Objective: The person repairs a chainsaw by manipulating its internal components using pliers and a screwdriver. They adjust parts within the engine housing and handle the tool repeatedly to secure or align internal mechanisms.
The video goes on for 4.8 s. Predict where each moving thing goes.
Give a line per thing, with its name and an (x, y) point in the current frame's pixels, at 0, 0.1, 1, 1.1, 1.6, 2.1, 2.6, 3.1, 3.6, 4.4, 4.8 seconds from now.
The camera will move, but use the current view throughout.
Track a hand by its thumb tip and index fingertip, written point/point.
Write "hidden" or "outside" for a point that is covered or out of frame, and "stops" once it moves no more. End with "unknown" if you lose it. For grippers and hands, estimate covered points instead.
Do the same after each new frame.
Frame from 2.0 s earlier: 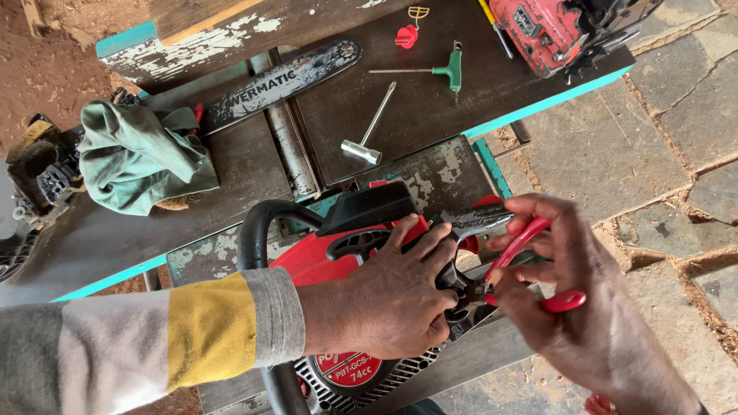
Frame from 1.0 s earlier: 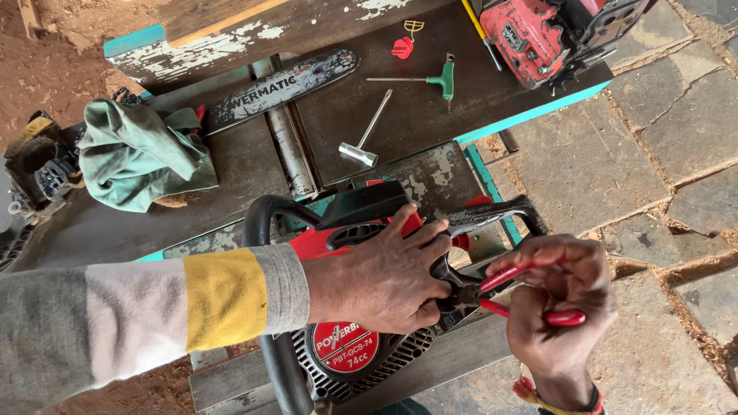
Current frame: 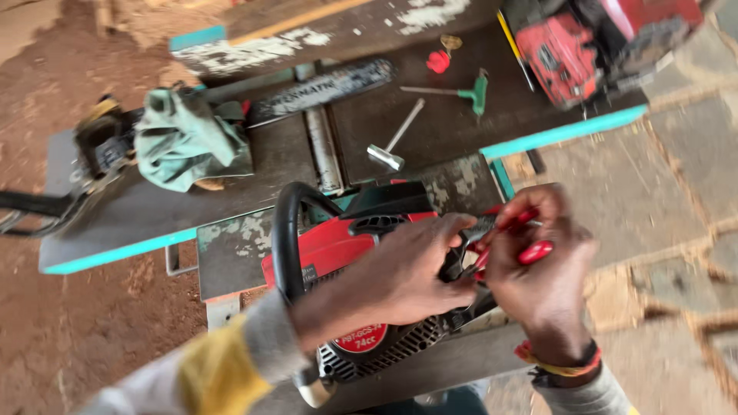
red-handled needle-nose pliers: (496, 251) (502, 227) (458, 241) (465, 238) (544, 203) (551, 234) (544, 230) (516, 205) hidden hidden hidden
left hand: (470, 288)/(472, 226) (494, 276)/(483, 218) (491, 243)/(474, 196) (493, 259)/(473, 200) (462, 340)/(433, 315) (444, 355)/(419, 332) (390, 322)/(382, 319) (456, 316)/(439, 281) (434, 300)/(421, 283) (432, 300)/(414, 285) (437, 305)/(419, 301)
right hand: (514, 229)/(512, 215) (485, 210)/(490, 200) (444, 272)/(432, 203) (452, 276)/(439, 210) (579, 183)/(575, 128) (579, 209)/(554, 161) (576, 215)/(559, 159) (551, 174)/(539, 128) (520, 163)/(504, 117) (491, 153)/(483, 120) (498, 152)/(490, 124)

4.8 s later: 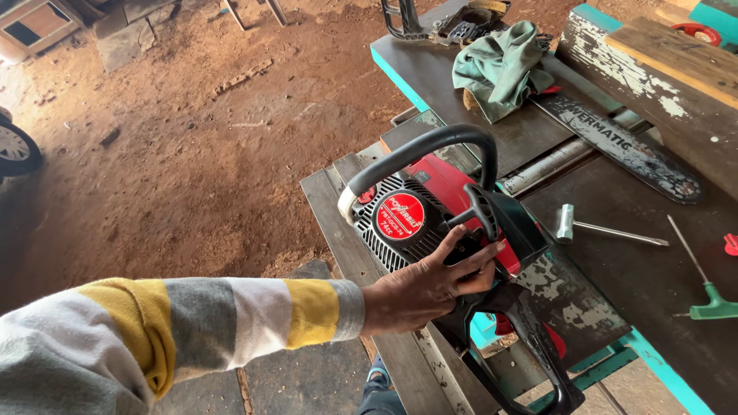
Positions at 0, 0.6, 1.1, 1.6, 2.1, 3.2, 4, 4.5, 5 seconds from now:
red-handled needle-nose pliers: hidden (662, 355) (602, 366) (557, 398) outside outside outside (534, 198) (504, 184)
left hand: (429, 302)/(427, 283) (408, 304)/(425, 303) (419, 297)/(441, 297) (426, 290)/(472, 286) (413, 296)/(452, 285) (399, 337)/(448, 275) (401, 348)/(453, 307) (496, 213)/(495, 213) (480, 199)/(497, 179)
right hand: (651, 355)/(693, 336) (636, 393)/(669, 375) (589, 400)/(697, 392) outside outside outside outside (463, 380)/(485, 339) (460, 383)/(454, 325)

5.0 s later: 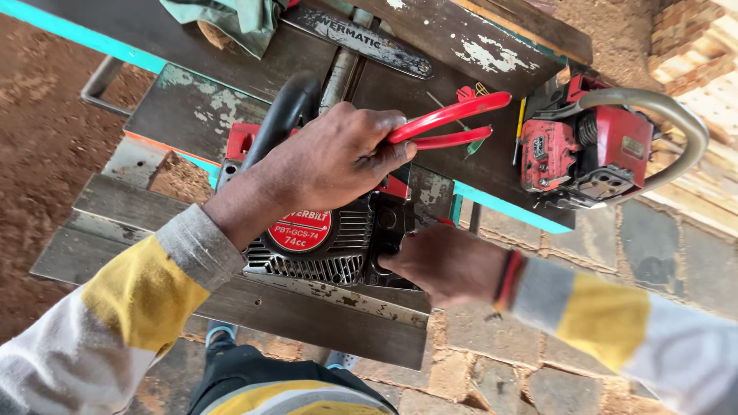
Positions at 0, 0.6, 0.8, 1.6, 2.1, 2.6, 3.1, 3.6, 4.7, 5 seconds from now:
red-handled needle-nose pliers: (421, 130) (406, 116) (403, 116) (380, 156) (369, 284) (395, 313) (403, 302) (417, 303) (442, 267) (444, 271)
left hand: (411, 154)/(405, 128) (401, 133)/(381, 142) (400, 133)/(380, 143) (396, 159)/(411, 144) (367, 297)/(358, 207) (483, 307)/(360, 290) (456, 281)/(349, 291) (483, 272)/(353, 266) (481, 266)/(385, 267) (486, 271)/(386, 258)
right hand: (429, 293)/(393, 262) (411, 274)/(399, 260) (412, 273)/(403, 261) (409, 249)/(401, 249) (433, 269)/(418, 269) (437, 272)/(415, 267) (439, 258)/(422, 258) (444, 252)/(432, 248) (432, 252)/(429, 247) (434, 248)/(429, 246)

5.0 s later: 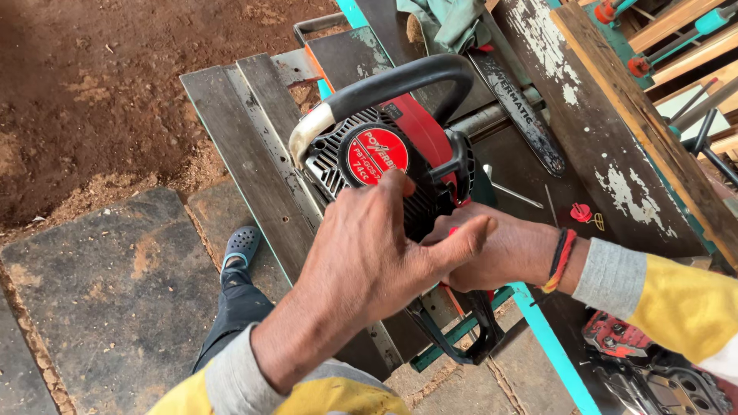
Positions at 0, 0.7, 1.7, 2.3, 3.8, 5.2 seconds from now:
red-handled needle-nose pliers: (447, 233) (443, 236) (417, 261) (425, 236) (395, 216) (474, 195)
left hand: (486, 243)/(407, 197) (470, 241)/(417, 184) (479, 265)/(418, 155) (461, 242)/(394, 143) (446, 235)/(400, 220) (526, 213)/(494, 194)
right hand: (447, 268)/(443, 264) (440, 274)/(430, 261) (437, 266)/(438, 254) (435, 273)/(428, 255) (449, 276)/(438, 260) (454, 240)/(465, 213)

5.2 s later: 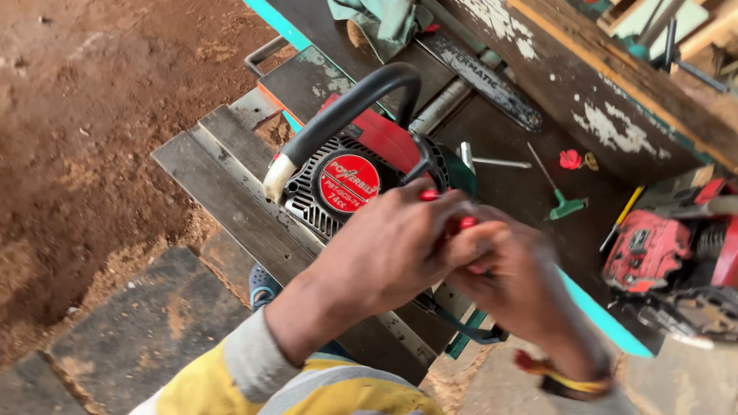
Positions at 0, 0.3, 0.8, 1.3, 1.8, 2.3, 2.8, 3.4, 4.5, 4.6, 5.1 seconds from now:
red-handled needle-nose pliers: (450, 219) (500, 236) (536, 294) (504, 304) (493, 307) (526, 301) (535, 306) (536, 284) (527, 346) (530, 346) (482, 357)
left hand: (493, 239)/(464, 220) (508, 186)/(534, 140) (483, 275)/(491, 277) (492, 259)/(496, 264) (499, 250)/(499, 257) (517, 298)/(506, 300) (525, 281)/(494, 296) (525, 259)/(514, 277) (367, 286)/(381, 246) (366, 289)/(377, 242) (370, 277)/(380, 243)
right hand: (446, 259)/(449, 230) (496, 232)/(487, 223) (576, 298)/(554, 298) (534, 350)/(532, 326) (472, 355)/(476, 345) (549, 343)/(492, 355) (545, 290)/(506, 309) (509, 291)/(509, 262) (516, 342)/(489, 315) (526, 343)/(492, 319) (493, 354)/(462, 348)

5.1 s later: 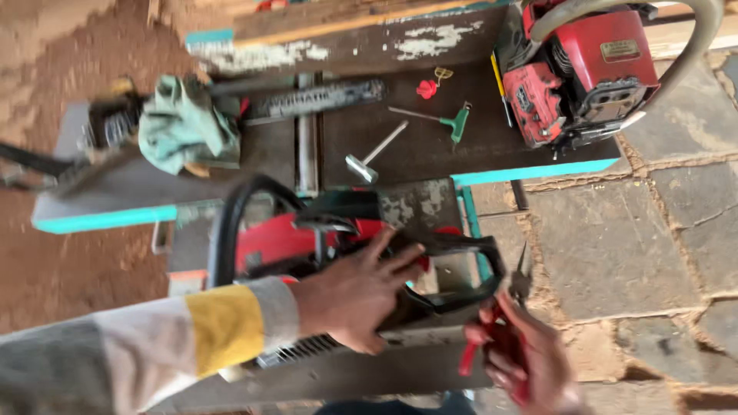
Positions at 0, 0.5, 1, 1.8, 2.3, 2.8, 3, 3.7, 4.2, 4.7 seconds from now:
red-handled needle-nose pliers: (507, 305) (479, 414) (488, 361) (453, 337) (419, 309) (387, 300) (383, 299) (385, 296) (390, 293) (402, 294)
left hand: (375, 347)/(358, 310) (363, 316)/(344, 299) (366, 310)/(359, 308) (369, 312)/(353, 308) (364, 310)/(357, 299) (359, 306)/(347, 297) (359, 303)/(352, 299) (362, 302)/(352, 291) (358, 305)/(370, 291) (313, 249)/(337, 237)
right hand: (512, 295)/(489, 315) (477, 414)/(454, 389) (540, 411)/(497, 337) (490, 384)/(465, 315) (468, 337)/(461, 323) (439, 325)/(439, 320) (429, 325)/(435, 319) (441, 318)/(441, 317) (438, 316)/(436, 314) (450, 299)/(441, 295)

